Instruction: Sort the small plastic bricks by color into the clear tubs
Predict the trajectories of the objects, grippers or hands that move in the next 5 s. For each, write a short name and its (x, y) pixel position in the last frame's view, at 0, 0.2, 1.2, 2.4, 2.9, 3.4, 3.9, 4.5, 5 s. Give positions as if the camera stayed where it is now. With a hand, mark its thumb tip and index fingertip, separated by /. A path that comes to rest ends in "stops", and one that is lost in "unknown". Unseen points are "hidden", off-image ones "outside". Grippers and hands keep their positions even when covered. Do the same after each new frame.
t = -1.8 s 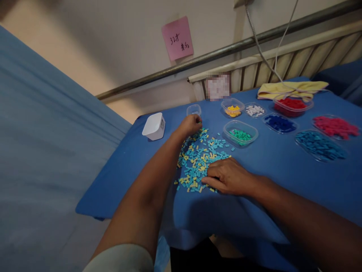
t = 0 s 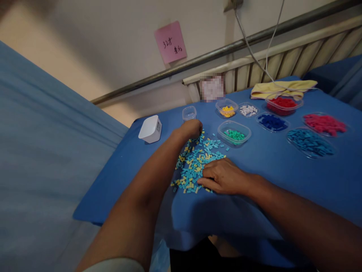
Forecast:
pile of turquoise and yellow bricks: (196, 160) (196, 160) (196, 160) (193, 161) (203, 156) (201, 157) stops
left hand: (196, 135)/(200, 134) (197, 135)/(200, 134) (167, 144)/(171, 141) (170, 146)/(173, 141) (206, 168)/(202, 151) (201, 188)/(201, 169) (175, 181)/(176, 174) (185, 192)/(188, 185) (183, 185)/(189, 176)
right hand: (198, 182)/(211, 185) (198, 182)/(211, 184) (206, 176)/(203, 165) (196, 176)/(194, 159) (236, 190)/(233, 169) (238, 189)/(234, 176) (236, 203)/(227, 191) (230, 207)/(221, 184) (223, 202)/(217, 177)

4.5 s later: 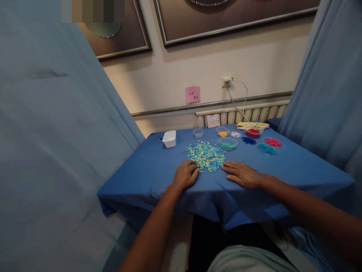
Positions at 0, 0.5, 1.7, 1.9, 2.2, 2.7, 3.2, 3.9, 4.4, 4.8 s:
clear tub of green bricks: (228, 144) (228, 144) (222, 141) (215, 136) (213, 132) stops
clear plastic tub: (198, 133) (198, 133) (198, 133) (198, 133) (198, 133) (198, 133) (197, 135) (228, 139) (229, 136) (229, 136)
left hand: (199, 169)/(199, 169) (196, 168)/(199, 166) (189, 139)/(190, 143) (190, 142)/(192, 144) (193, 142)/(195, 149) (189, 139)/(194, 142) (196, 144)/(199, 145) (195, 142)/(195, 142) (208, 145)/(208, 145) (207, 162)/(205, 155)
right hand: (227, 178)/(221, 169) (223, 176)/(218, 166) (226, 144)/(224, 144) (217, 138)/(218, 139) (203, 138)/(202, 137) (199, 139)/(196, 139) (200, 136)/(199, 135) (233, 143)/(231, 141) (220, 156)/(213, 153) (221, 149)/(216, 145)

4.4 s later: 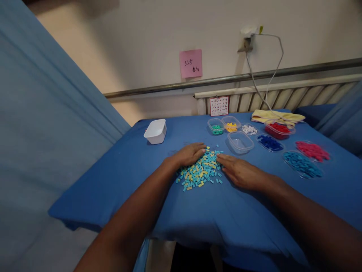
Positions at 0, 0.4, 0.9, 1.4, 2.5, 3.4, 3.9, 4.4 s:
left hand: (206, 151)/(207, 147) (201, 184)/(201, 166) (207, 161)/(200, 150) (218, 182)/(214, 163) (188, 159)/(192, 159) (194, 164)/(198, 165) (196, 171)/(202, 172) (196, 171)/(200, 173)
right hand: (223, 171)/(213, 162) (225, 162)/(218, 153) (237, 155)/(235, 157) (236, 157)/(239, 159) (213, 202)/(227, 203) stops

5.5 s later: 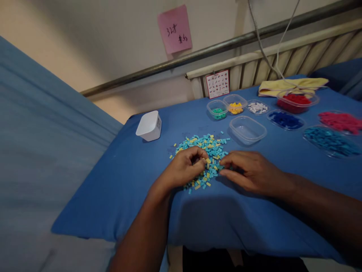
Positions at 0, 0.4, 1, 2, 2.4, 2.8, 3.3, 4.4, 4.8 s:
small pale yellow bricks: (208, 161) (216, 157) (230, 151) (245, 130) (245, 130) (245, 130) (245, 130) (245, 130) hidden
small pale yellow bricks: hidden hidden hidden hidden hidden hidden hidden (221, 158) (241, 137)
left hand: (205, 164)/(207, 163) (226, 163)/(223, 158) (202, 149)/(201, 146) (200, 174)/(209, 171) (202, 175)/(209, 171) (200, 176)/(210, 171) (200, 177)/(205, 172) (223, 161)/(222, 156) (204, 166)/(208, 165)
right hand: (222, 176)/(224, 173) (225, 168)/(217, 163) (232, 155)/(225, 150) (229, 163)/(220, 162) (217, 174)/(208, 173) (223, 172)/(210, 170) (222, 169)/(214, 168) (222, 161)/(216, 159) (240, 139)/(237, 139)

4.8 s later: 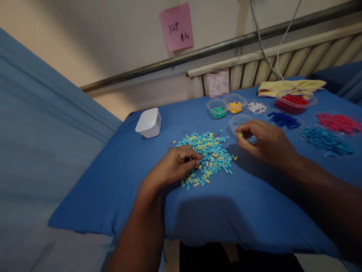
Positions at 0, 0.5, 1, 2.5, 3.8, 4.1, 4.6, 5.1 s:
left hand: (202, 162)/(207, 162) (199, 168)/(205, 170) (196, 169)/(201, 169) (222, 148)/(217, 147) (216, 174)/(220, 181) (208, 164)/(213, 165) (202, 158)/(205, 159) (201, 180)/(211, 178)
right hand: (239, 137)/(235, 137) (249, 128)/(243, 123) (225, 167)/(217, 169) (219, 154)/(217, 147) (249, 127)/(246, 123) (236, 148)/(229, 147) (230, 163)/(229, 167) (226, 169)/(224, 169)

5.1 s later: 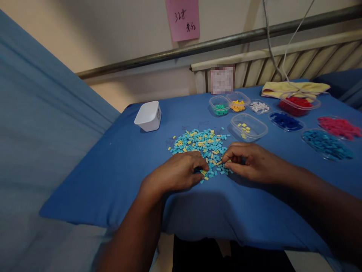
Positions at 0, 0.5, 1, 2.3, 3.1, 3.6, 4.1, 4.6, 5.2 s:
small pale yellow brick: (203, 172) (211, 157) hidden hidden hidden hidden hidden hidden hidden
left hand: (200, 176)/(210, 175) (215, 162)/(215, 162) (225, 159)/(219, 140) (202, 172)/(207, 169) (200, 171)/(208, 169) (215, 156)/(213, 155) (227, 153)/(218, 152) (193, 173)/(193, 175) (200, 178)/(199, 176)
right hand: (226, 167)/(224, 167) (221, 167)/(217, 163) (225, 160)/(215, 158) (227, 159)/(220, 158) (222, 166)/(218, 168) (219, 166)/(213, 162) (225, 157)/(217, 156) (228, 161)/(221, 163) (224, 168)/(217, 169)

